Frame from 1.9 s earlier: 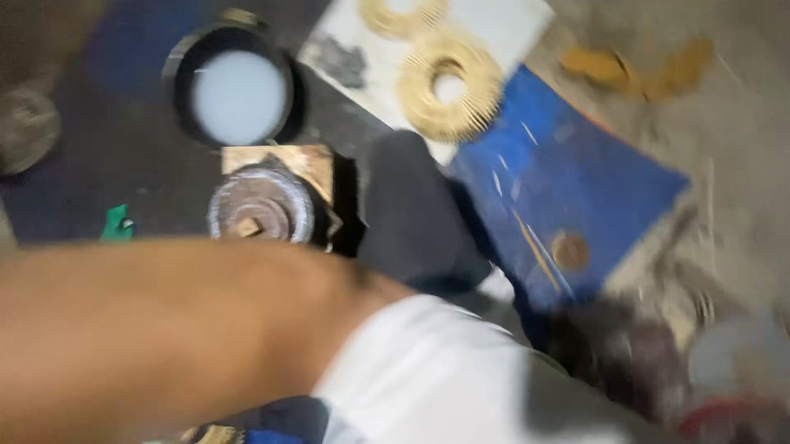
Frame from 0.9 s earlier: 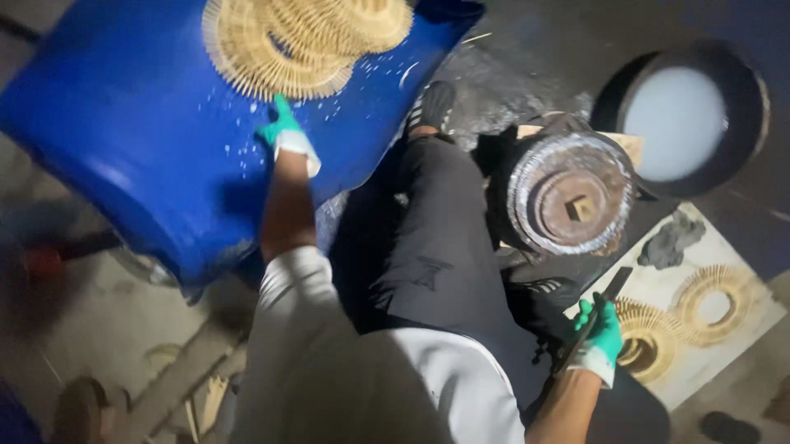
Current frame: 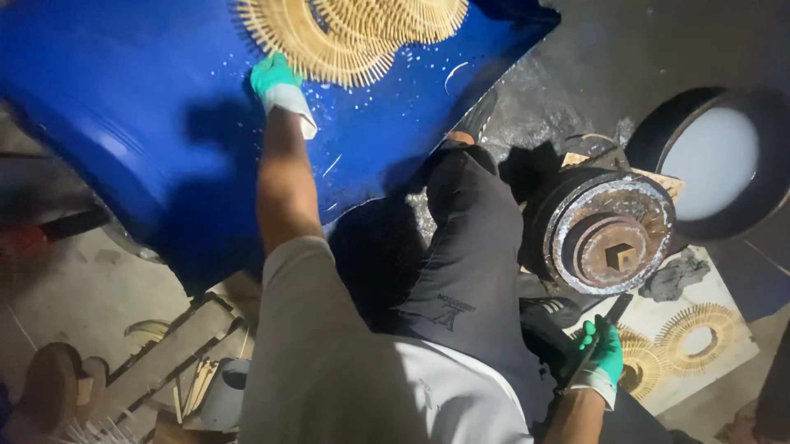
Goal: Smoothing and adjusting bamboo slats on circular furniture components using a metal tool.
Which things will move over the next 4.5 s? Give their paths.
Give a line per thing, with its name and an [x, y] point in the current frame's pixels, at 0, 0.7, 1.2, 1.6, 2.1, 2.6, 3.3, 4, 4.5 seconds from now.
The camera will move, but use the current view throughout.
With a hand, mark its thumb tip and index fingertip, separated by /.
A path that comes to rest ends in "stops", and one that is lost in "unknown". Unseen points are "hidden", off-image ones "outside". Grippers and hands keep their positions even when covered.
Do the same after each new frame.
round bamboo slat ring: [316, 25] [332, 125] [757, 333] [768, 344] [774, 330] [770, 319] [758, 316] [780, 327] outside
long flat metal blade tool: [597, 339] [596, 330] [614, 319] [633, 349] [650, 369] [675, 368] [646, 377] [649, 372] [653, 368]
left hand: [261, 49]/[263, 34] [223, 94]/[211, 79] [592, 187]/[600, 170] [636, 217]/[648, 188] [650, 207]/[665, 183] [652, 205]/[667, 184] [644, 200]/[664, 179] [648, 207]/[666, 182] [655, 226]/[686, 196]
right hand: [612, 324]/[599, 316] [653, 308]/[636, 294] [677, 306]/[667, 300] [701, 353]/[709, 339] [675, 366]/[672, 332] [692, 361]/[681, 333] [679, 358]/[664, 327] [693, 356]/[682, 325] [687, 361]/[675, 326]

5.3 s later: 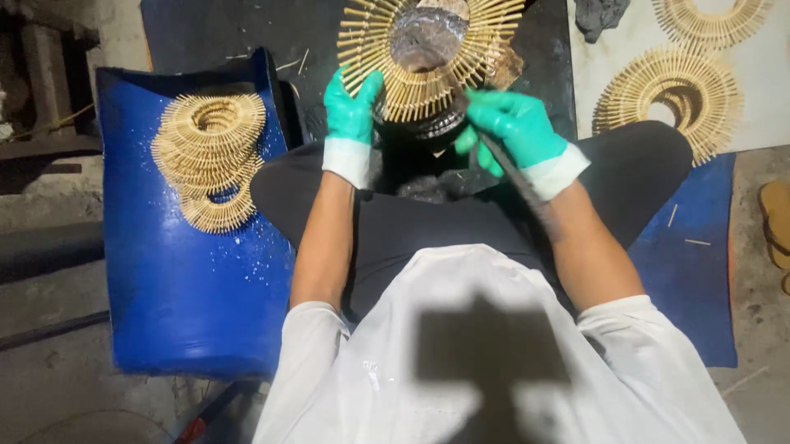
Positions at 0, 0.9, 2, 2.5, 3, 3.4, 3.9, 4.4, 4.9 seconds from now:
round bamboo slat ring: [430, 39] [422, 40] [424, 41] [424, 41] [415, 34] [417, 39] [414, 40] [422, 41] [413, 38]
long flat metal blade tool: [494, 146] [481, 132] [480, 146] [480, 149] [478, 124] [487, 152] [480, 140] [478, 156] [479, 145]

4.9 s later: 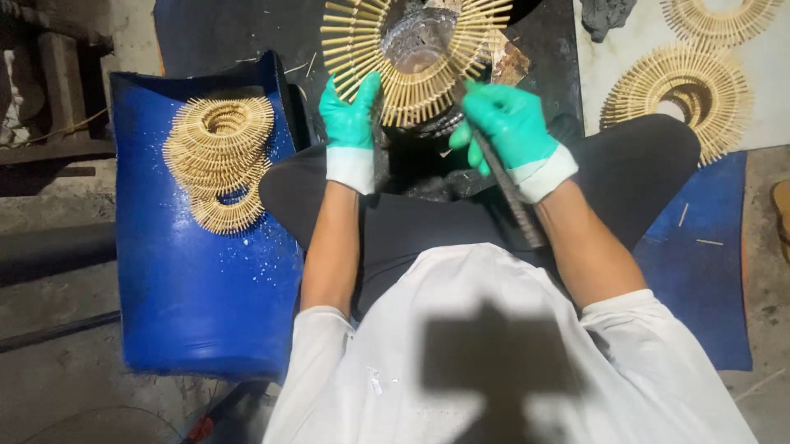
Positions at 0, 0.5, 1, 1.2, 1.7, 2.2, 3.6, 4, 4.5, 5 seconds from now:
round bamboo slat ring: [417, 39] [426, 41] [427, 42] [429, 46] [440, 48] [432, 50] [430, 51] [457, 50] [432, 49] [432, 52]
long flat metal blade tool: [484, 143] [494, 147] [485, 131] [484, 150] [483, 150] [485, 154] [494, 154] [494, 142] [492, 163] [488, 162]
left hand: [376, 81]/[362, 64] [378, 81]/[366, 64] [381, 80]/[368, 62] [375, 82]/[361, 64] [386, 83]/[370, 61] [377, 84]/[365, 68] [376, 85]/[363, 69] [393, 91]/[375, 64] [373, 84]/[360, 73] [374, 85]/[364, 72]
right hand: [466, 109]/[456, 100] [467, 112]/[455, 111] [471, 98]/[458, 92] [462, 115]/[453, 122] [468, 115]/[454, 117] [464, 116]/[452, 117] [469, 118]/[458, 119] [476, 107]/[460, 114] [472, 114]/[459, 117] [466, 120]/[458, 129]

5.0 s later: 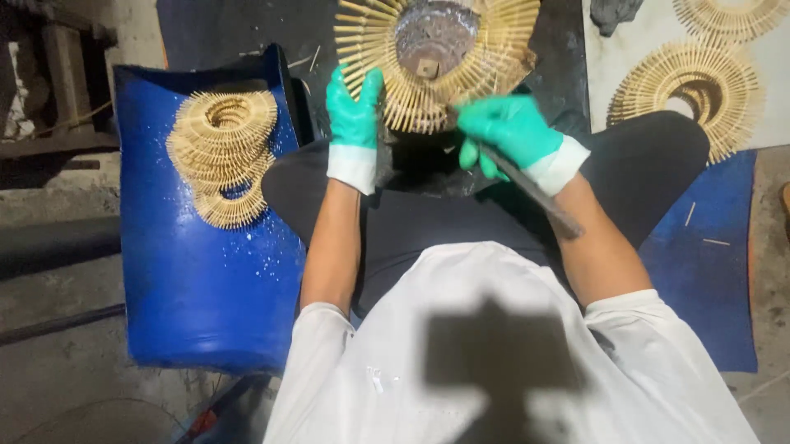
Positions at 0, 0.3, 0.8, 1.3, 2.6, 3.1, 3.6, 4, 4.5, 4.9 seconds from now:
round bamboo slat ring: [436, 42] [443, 36] [429, 41] [436, 44] [437, 46] [418, 55] [415, 71] [417, 77] [410, 73] [408, 76]
long flat metal blade tool: [494, 155] [491, 139] [495, 126] [494, 145] [496, 151] [527, 84] [490, 67] [487, 72] [480, 77] [481, 78]
left hand: [377, 76]/[366, 63] [392, 83]/[374, 59] [376, 76]/[364, 62] [378, 80]/[365, 65] [379, 86]/[362, 72] [382, 113]/[388, 94] [377, 109]/[351, 89] [382, 119]/[358, 97] [425, 100]/[404, 55] [430, 102]/[415, 51]
right hand: [472, 112]/[463, 122] [476, 101]/[461, 109] [481, 94]/[467, 100] [472, 120]/[461, 123] [473, 119]/[465, 124] [527, 40]/[513, 61] [466, 59]/[474, 48] [463, 62]/[472, 52] [460, 67]/[470, 60] [458, 70]/[469, 69]

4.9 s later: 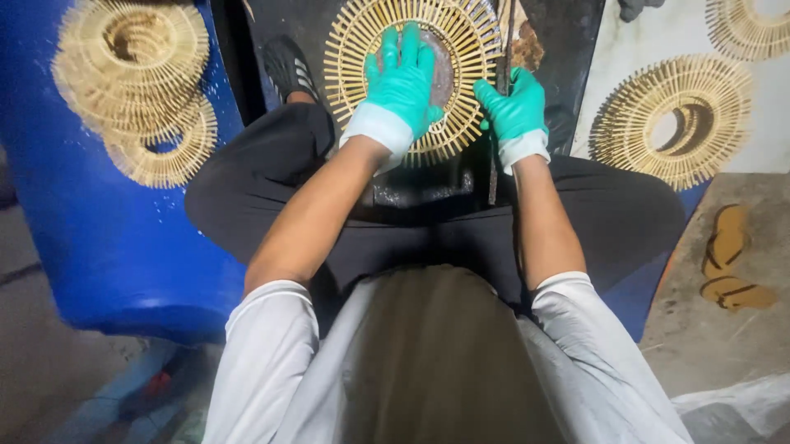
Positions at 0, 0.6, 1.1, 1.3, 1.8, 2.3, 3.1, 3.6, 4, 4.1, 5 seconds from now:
round bamboo slat ring: [413, 75] [419, 75] [421, 73] [421, 76] [410, 54] [409, 49] [405, 41] [417, 45] [414, 39] [412, 41] [419, 44]
long flat metal blade tool: [501, 99] [506, 82] [511, 82] [506, 80] [589, 115] [503, 142] [510, 151] [494, 153] [519, 144] [511, 168] [503, 180]
left hand: [436, 116]/[428, 44] [442, 117]/[441, 41] [449, 119]/[455, 59] [446, 122]/[455, 61] [422, 91]/[398, 20] [419, 85]/[407, 7] [420, 72]/[415, 2] [428, 79]/[425, 6] [425, 78]/[426, 7] [425, 78]/[427, 7] [430, 82]/[440, 22]
right hand: [476, 83]/[489, 81] [483, 79]/[508, 67] [483, 82]/[507, 77] [483, 81]/[512, 68] [622, 93]/[611, 68] [509, 124]/[515, 101] [512, 136]/[506, 111] [501, 135]/[498, 109] [521, 136]/[521, 113] [517, 143]/[511, 122] [506, 152]/[503, 132]

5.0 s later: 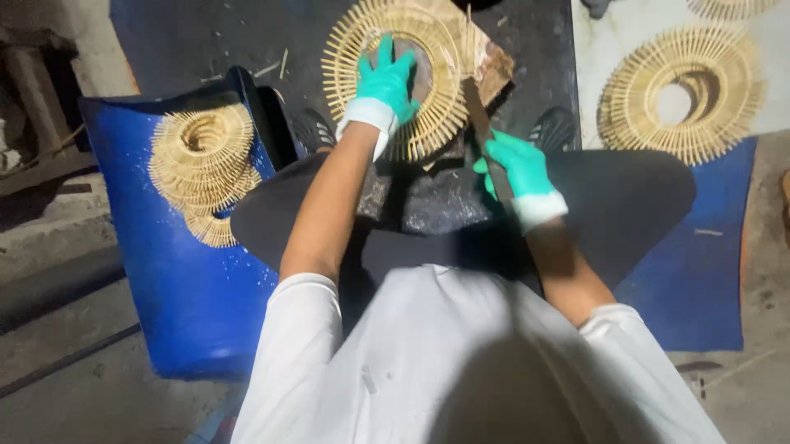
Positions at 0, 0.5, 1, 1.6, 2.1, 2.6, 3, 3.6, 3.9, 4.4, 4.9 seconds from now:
long flat metal blade tool: [497, 170] [494, 144] [511, 162] [489, 155] [497, 150] [516, 151] [519, 155] [491, 129] [510, 160] [494, 126] [495, 123]
left hand: [417, 104]/[414, 53] [426, 104]/[395, 47] [426, 107]/[404, 56] [424, 114]/[418, 64] [421, 117]/[423, 71] [421, 113]/[421, 69] [410, 114]/[421, 75] [417, 118]/[404, 62] [417, 114]/[401, 60] stops
right hand: [492, 143]/[488, 128] [495, 128]/[493, 109] [507, 135]/[500, 125] [487, 128]/[480, 117] [493, 118]/[485, 106] [521, 119]/[518, 104] [510, 118]/[499, 110] [487, 111]/[480, 99] [505, 127]/[498, 118] [494, 110]/[486, 94] [493, 116]/[487, 102]

